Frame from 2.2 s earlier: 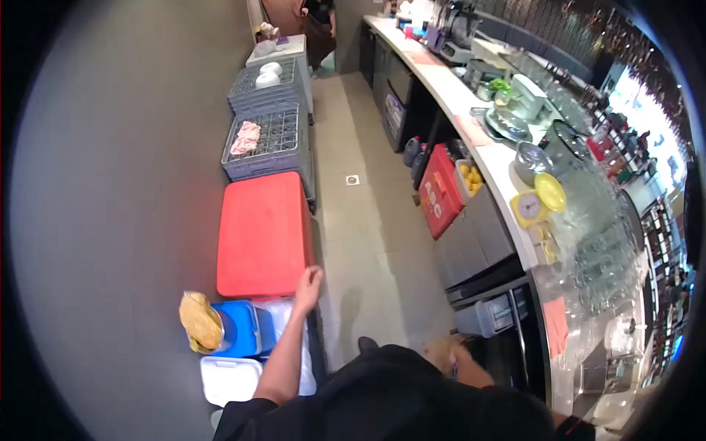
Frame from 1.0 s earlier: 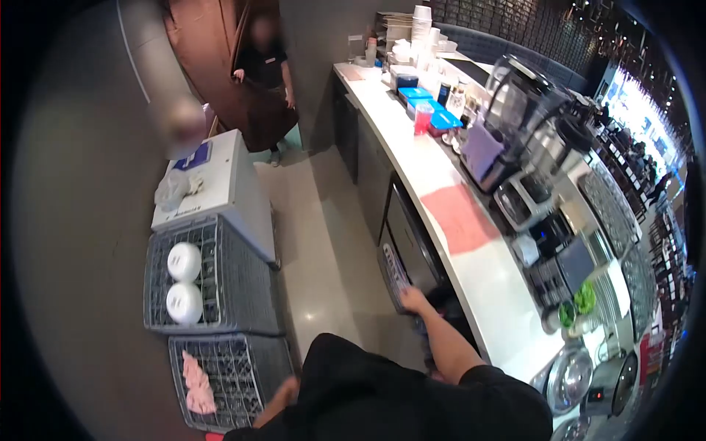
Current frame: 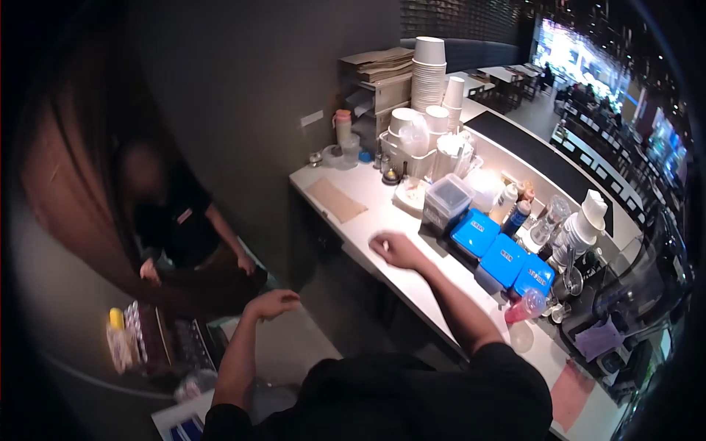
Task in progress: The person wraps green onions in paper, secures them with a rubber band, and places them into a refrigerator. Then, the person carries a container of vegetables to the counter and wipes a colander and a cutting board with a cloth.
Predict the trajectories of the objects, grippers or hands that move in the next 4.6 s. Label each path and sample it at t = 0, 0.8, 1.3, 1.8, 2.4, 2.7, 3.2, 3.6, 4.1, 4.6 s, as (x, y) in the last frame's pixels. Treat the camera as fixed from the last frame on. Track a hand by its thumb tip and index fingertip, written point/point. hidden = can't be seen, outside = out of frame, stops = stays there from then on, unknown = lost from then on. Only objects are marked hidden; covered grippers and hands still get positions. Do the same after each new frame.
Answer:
brown paper bag: hidden hidden hidden hidden (378, 61) (369, 61) (367, 163) (492, 379) hidden hidden
left hand: (296, 301)/(295, 295) (355, 76)/(369, 61) (365, 64)/(377, 62) (363, 69)/(369, 65) (364, 64)/(370, 61) (367, 62)/(372, 58) (314, 127)/(351, 121) (461, 329)/(457, 332) outside unknown
right hand: (373, 247)/(374, 247) (374, 76)/(375, 75) (373, 70)/(377, 71) (372, 65)/(378, 66) (378, 70)/(377, 63) (366, 74)/(364, 70) (392, 191)/(395, 179) (497, 436)/(502, 430) unknown

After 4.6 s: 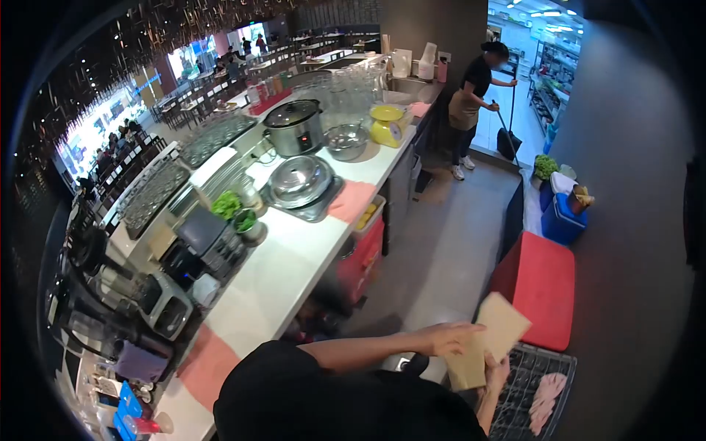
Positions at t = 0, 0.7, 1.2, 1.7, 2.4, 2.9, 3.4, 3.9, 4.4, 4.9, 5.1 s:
brown paper bag: (485, 340) (491, 185) (520, 146) (528, 123) (553, 103) (541, 84) (528, 76) (515, 71) (505, 57) (509, 56) (513, 57)
left hand: (461, 349)/(480, 332) (488, 177)/(485, 180) (519, 141)/(517, 145) (525, 122)/(525, 123) (550, 101)/(550, 104) (538, 80)/(538, 81) (529, 74)/(528, 76) (514, 70)/(514, 72) (502, 57)/(502, 57) (505, 55)/(505, 55) (512, 56)/(513, 56)
right hand: (487, 350)/(494, 345) (506, 188)/(508, 191) (525, 147)/(526, 151) (532, 122)/(532, 124) (559, 102)/(559, 105) (543, 83)/(544, 85) (530, 75)/(530, 76) (515, 70)/(515, 71) (506, 56)/(506, 55) (511, 55)/(510, 56) (516, 57)/(516, 58)

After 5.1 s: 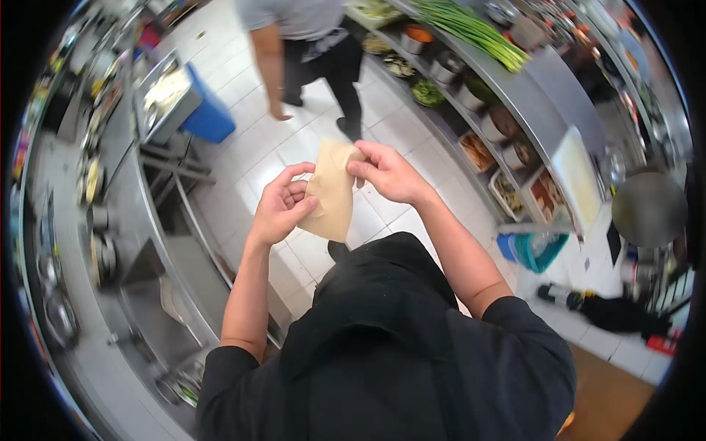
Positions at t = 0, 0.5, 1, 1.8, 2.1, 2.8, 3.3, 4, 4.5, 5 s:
brown paper bag: (331, 191) (453, 85) (513, 71) (573, 70) (581, 87) stops
left hand: (318, 197)/(314, 163) (447, 102)/(446, 97) (517, 77)/(515, 81) (573, 75)/(571, 81) (577, 90)/(574, 94) (581, 83)/(577, 87) (581, 80)/(578, 86) (583, 78)/(579, 83) stops
right hand: (351, 163)/(349, 166) (462, 107)/(476, 93) (522, 84)/(522, 85) (577, 78)/(576, 81) (584, 91)/(582, 95) (584, 91)/(584, 92) (584, 91)/(584, 95) (587, 90)/(584, 95) (591, 88)/(585, 96) (593, 93)/(589, 100)

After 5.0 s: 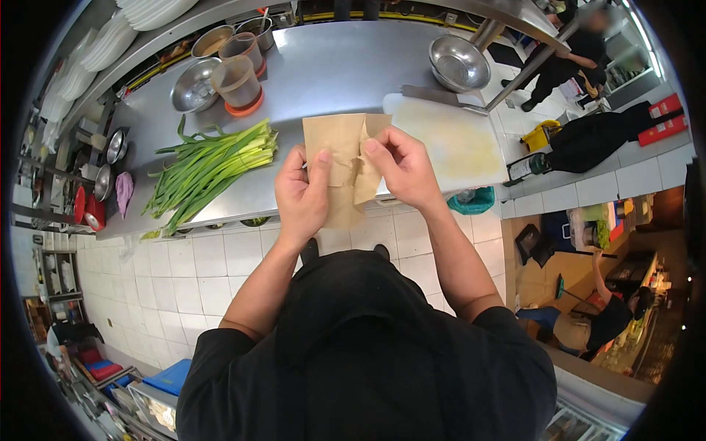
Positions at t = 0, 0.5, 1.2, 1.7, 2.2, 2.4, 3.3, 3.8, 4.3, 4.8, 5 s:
brown paper bag: (343, 163) (340, 169) (354, 124) (366, 117) (376, 127) (375, 136) (376, 133) (381, 165) (387, 147) (385, 139) (388, 133)
left hand: (326, 151)/(331, 160) (326, 139)/(333, 138) (344, 139)/(351, 138) (354, 140)/(363, 139) (368, 159)/(367, 126) (379, 170)/(377, 144) (379, 150)/(371, 147) (384, 157)/(377, 153) (382, 165)/(365, 149) (390, 179)/(375, 159) (390, 187)/(375, 171)
right hand: (369, 144)/(374, 160) (373, 143)/(375, 157) (365, 159)/(365, 164) (388, 137)/(375, 141) (393, 138)/(393, 139) (393, 149)/(403, 150) (398, 143)/(399, 149) (389, 153)/(401, 167) (408, 141)/(400, 138) (417, 133)/(409, 127) (425, 131)/(415, 124)

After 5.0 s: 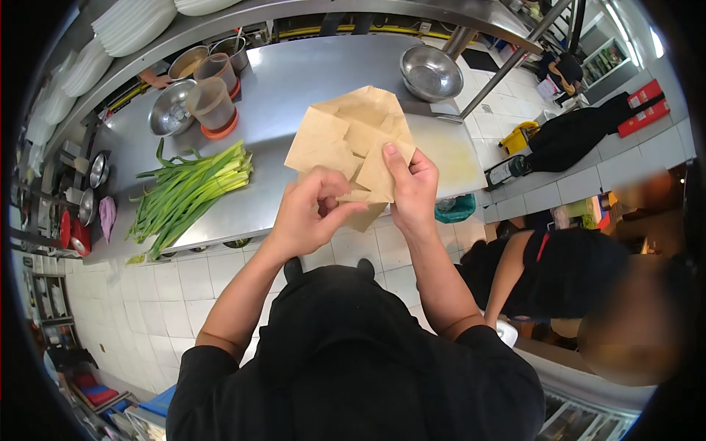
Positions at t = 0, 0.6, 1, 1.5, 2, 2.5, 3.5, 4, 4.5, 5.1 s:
brown paper bag: (353, 152) (351, 170) (359, 175) (334, 147) (339, 138) (334, 166) (329, 167) (338, 176) (340, 180) (337, 187)
left hand: (358, 206)/(341, 191) (314, 182)/(338, 168) (330, 197)/(334, 192) (348, 177)/(350, 169) (351, 157)/(349, 159) (323, 145)/(321, 151) (316, 153)/(316, 152) (310, 148)/(310, 151) (314, 142)/(312, 146) (322, 147)/(317, 147)
right hand: (391, 146)/(381, 141) (379, 161)/(366, 157) (379, 136)/(380, 133) (362, 184)/(369, 161) (366, 173)/(371, 172) (359, 171)/(372, 178) (344, 169)/(345, 168) (356, 169)/(366, 177) (355, 176)/(372, 184) (350, 185)/(373, 192)

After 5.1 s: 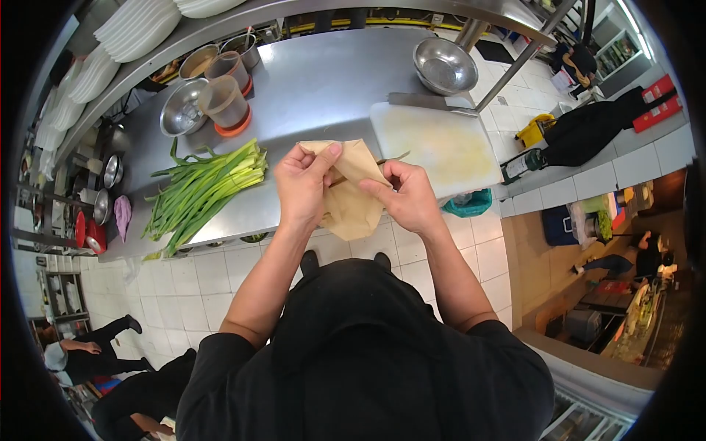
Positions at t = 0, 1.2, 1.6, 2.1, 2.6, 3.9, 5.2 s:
brown paper bag: (351, 185) (336, 179) (306, 170) (336, 181) (322, 149) (283, 186) (322, 146)
left hand: (335, 146)/(330, 146) (315, 141)/(319, 144) (287, 131)/(296, 137) (291, 221)/(299, 198) (241, 127)/(228, 110) (233, 155)/(232, 150) (311, 164)/(301, 140)
right hand: (364, 183)/(387, 191) (393, 169)/(391, 161) (349, 166)/(347, 159) (371, 146)/(375, 145) (383, 111)/(384, 115) (393, 175)/(386, 162) (332, 162)/(339, 142)

